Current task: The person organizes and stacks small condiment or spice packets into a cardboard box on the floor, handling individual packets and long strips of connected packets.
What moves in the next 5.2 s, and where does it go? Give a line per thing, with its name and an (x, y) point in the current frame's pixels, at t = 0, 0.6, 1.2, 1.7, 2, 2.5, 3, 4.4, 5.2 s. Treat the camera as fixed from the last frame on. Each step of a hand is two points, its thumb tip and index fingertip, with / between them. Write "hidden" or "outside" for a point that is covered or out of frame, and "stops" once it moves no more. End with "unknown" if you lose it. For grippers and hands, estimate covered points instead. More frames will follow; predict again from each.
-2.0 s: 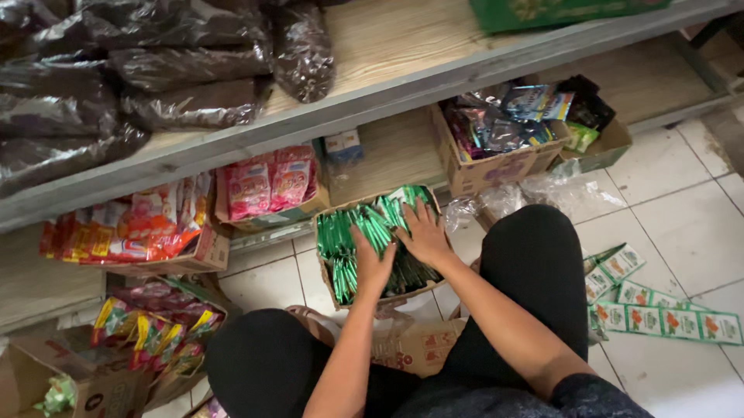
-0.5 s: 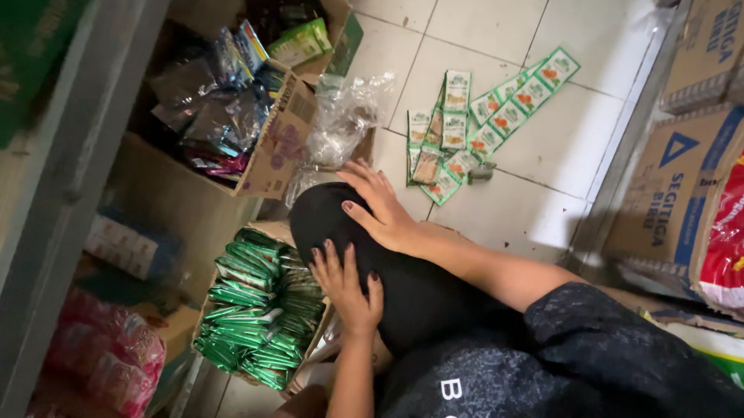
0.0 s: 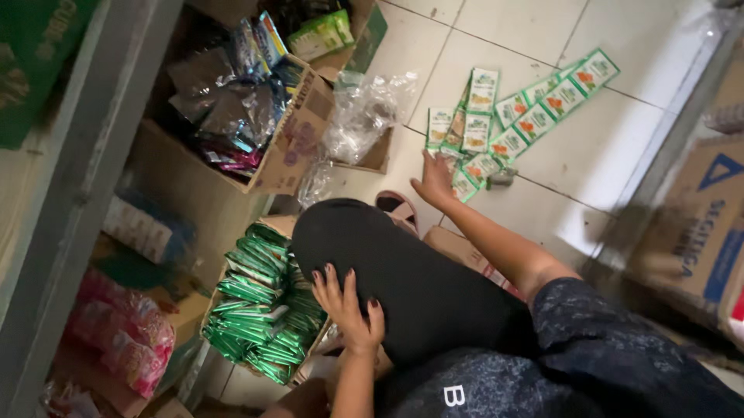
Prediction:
green-white coriander sachet strip: (467, 118) (465, 117) (474, 121) (448, 159) (448, 141) (363, 327) outside (367, 353) (378, 382)
green-white turmeric sachet strip: (541, 116) (541, 116) (561, 109) (539, 145) (485, 194) (408, 326) outside outside (415, 386)
left hand: (372, 299)/(350, 270) (395, 207)/(371, 182) (403, 211)/(379, 185) (408, 210)/(379, 182) (425, 246)/(390, 177) (378, 347)/(353, 316) outside outside outside/(355, 410)
right hand: (411, 180)/(425, 148) (429, 186)/(439, 151) (434, 174)/(444, 159) (460, 155)/(450, 131) (467, 160)/(462, 131) (381, 369)/(354, 331) outside (392, 377)/(362, 352) (370, 400)/(330, 356)

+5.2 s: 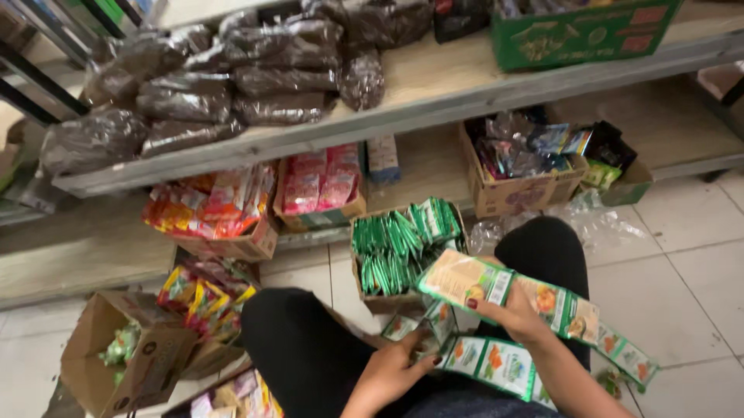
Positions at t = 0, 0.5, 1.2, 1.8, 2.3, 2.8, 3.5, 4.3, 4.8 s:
green-white coriander sachet strip: (506, 293) (476, 317) (339, 284) (458, 299) (388, 278) (407, 335) (418, 301) (447, 250) (447, 276)
green-white turmeric sachet strip: (477, 358) (454, 356) stops
left hand: (435, 360)/(420, 329) (406, 324)/(403, 290) (198, 277)/(205, 262) (429, 342)/(397, 272) (385, 318)/(397, 307) (378, 379)/(391, 361) (401, 313)/(409, 292) (412, 255)/(410, 248) (414, 270)/(408, 265)
right hand: (474, 307)/(470, 267) (436, 350)/(429, 285) (475, 327)/(468, 268) (446, 317)/(442, 260) (389, 270)/(369, 239) (437, 295)/(426, 295) (452, 328)/(419, 281) (448, 280)/(446, 267) (447, 295)/(466, 247)

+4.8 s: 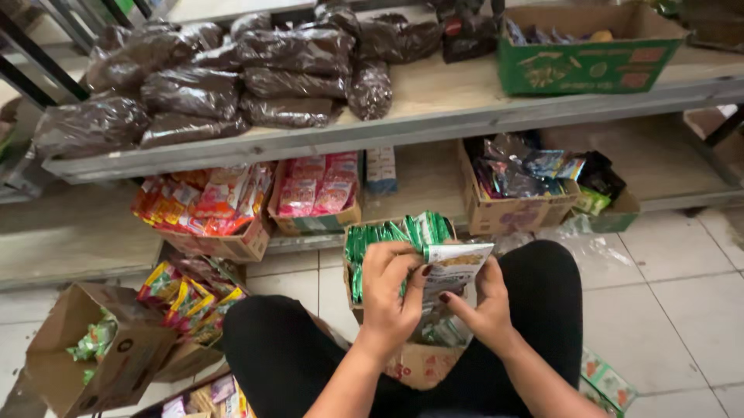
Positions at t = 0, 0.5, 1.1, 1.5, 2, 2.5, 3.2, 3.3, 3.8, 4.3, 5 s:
green-white coriander sachet strip: (451, 276) (427, 276) (402, 267) (373, 269) (400, 264) (395, 239) (414, 227) (418, 228) (389, 254) (400, 260) (436, 235)
left hand: (424, 266)/(419, 261) (396, 257)/(390, 250) (377, 265)/(377, 257) (338, 260)/(341, 249) (394, 260)/(391, 247) (390, 240)/(375, 231) (405, 264)/(403, 254) (407, 271)/(406, 266) (379, 261)/(388, 257) (383, 256)/(392, 256) (411, 279)/(408, 265)
right hand: (446, 297)/(467, 253) (418, 323)/(412, 299) (416, 314)/(414, 293) (417, 318)/(415, 301) (412, 268)/(414, 243) (402, 246)/(403, 233) (419, 230)/(426, 207) (420, 226)/(428, 205) (410, 241)/(395, 220) (403, 237)/(413, 209) (444, 238)/(443, 223)

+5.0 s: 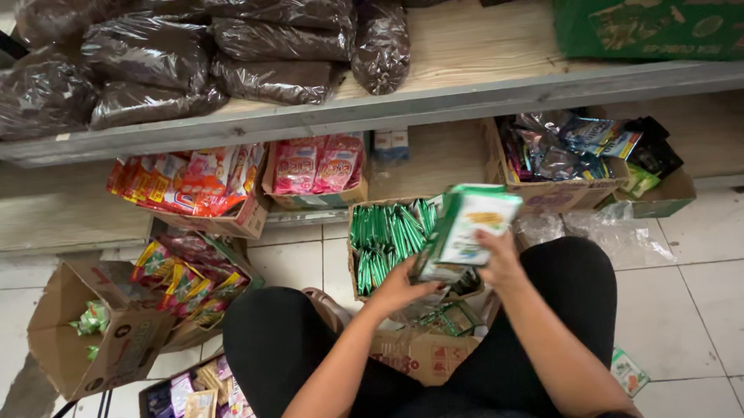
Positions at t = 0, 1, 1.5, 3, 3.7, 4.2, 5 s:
green-white coriander sachet strip: (467, 232) (414, 273) (489, 225) (389, 217) (389, 216) (382, 216) (367, 215)
green-white turmeric sachet strip: (448, 318) (448, 318) (448, 318) (448, 318) (448, 318) (448, 318) (426, 310)
left hand: (435, 284)/(432, 264) (384, 250)/(398, 242) (438, 268)/(431, 252) (341, 217)/(342, 207) (368, 225)/(352, 212) (373, 223)/(355, 210) (371, 226)/(337, 215)
right hand: (478, 236)/(477, 215) (412, 275)/(410, 251) (497, 227)/(494, 210) (360, 231)/(378, 180) (355, 213)/(357, 181) (370, 224)/(372, 197) (450, 310)/(447, 302)

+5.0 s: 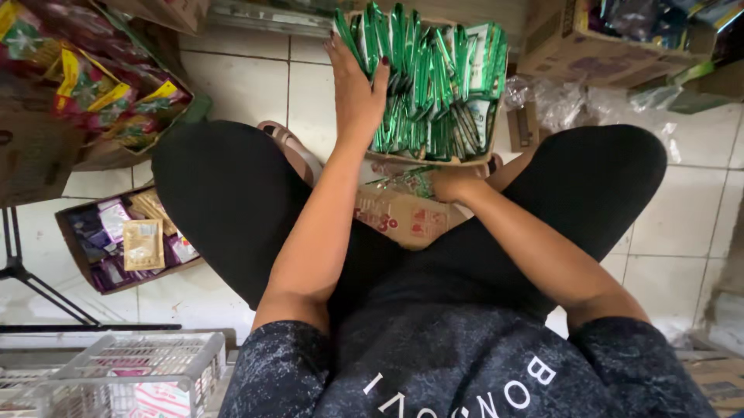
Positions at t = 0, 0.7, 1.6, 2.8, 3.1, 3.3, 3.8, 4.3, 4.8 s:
green-white turmeric sachet strip: (409, 182) (408, 176) (582, 165) (431, 152) (437, 152) (443, 165) (447, 145) (410, 140) (412, 138)
left hand: (382, 64)/(335, 36) (382, 66)/(337, 28) (474, 167)/(467, 170) (425, 166)/(410, 122) (444, 187)/(435, 141) (448, 187)/(438, 143) (432, 149)/(426, 129) (391, 128)/(399, 117) (386, 127)/(399, 121)
right hand: (439, 188)/(436, 178) (432, 196)/(432, 186) outside (436, 187)/(443, 160) (444, 179)/(441, 158) (456, 181)/(450, 162) (463, 180)/(457, 156) (428, 178)/(426, 156) (428, 181)/(424, 164)

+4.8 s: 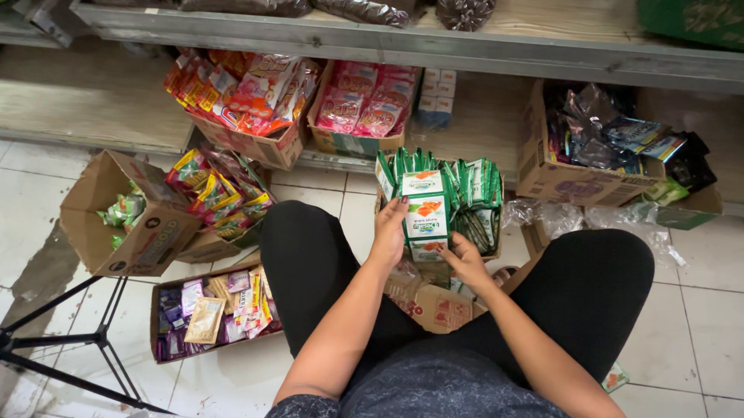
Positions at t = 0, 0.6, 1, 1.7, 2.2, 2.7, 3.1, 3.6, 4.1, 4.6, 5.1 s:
green-white turmeric sachet strip: (425, 215) (427, 221) (442, 222) (457, 216) (450, 242) (460, 235) (457, 239) (485, 227) (453, 239) (483, 227) (445, 237)
left hand: (405, 200)/(414, 198) (405, 202)/(409, 206) (427, 222)/(417, 226) (441, 217)/(437, 223) (431, 212)/(453, 234) (442, 222)/(447, 214) (450, 230)/(430, 209) (457, 237)/(450, 223) (425, 222)/(433, 224) (432, 222)/(435, 232) (418, 224)/(423, 223)
right hand: (440, 250)/(437, 237) (444, 245)/(442, 242) (459, 244)/(464, 237) (459, 238)/(457, 229) (458, 260)/(460, 242) (464, 237)/(491, 214) (460, 242)/(469, 226) (492, 230)/(496, 220) (458, 239)/(473, 221) (483, 235)/(489, 225) (453, 239)/(467, 223)

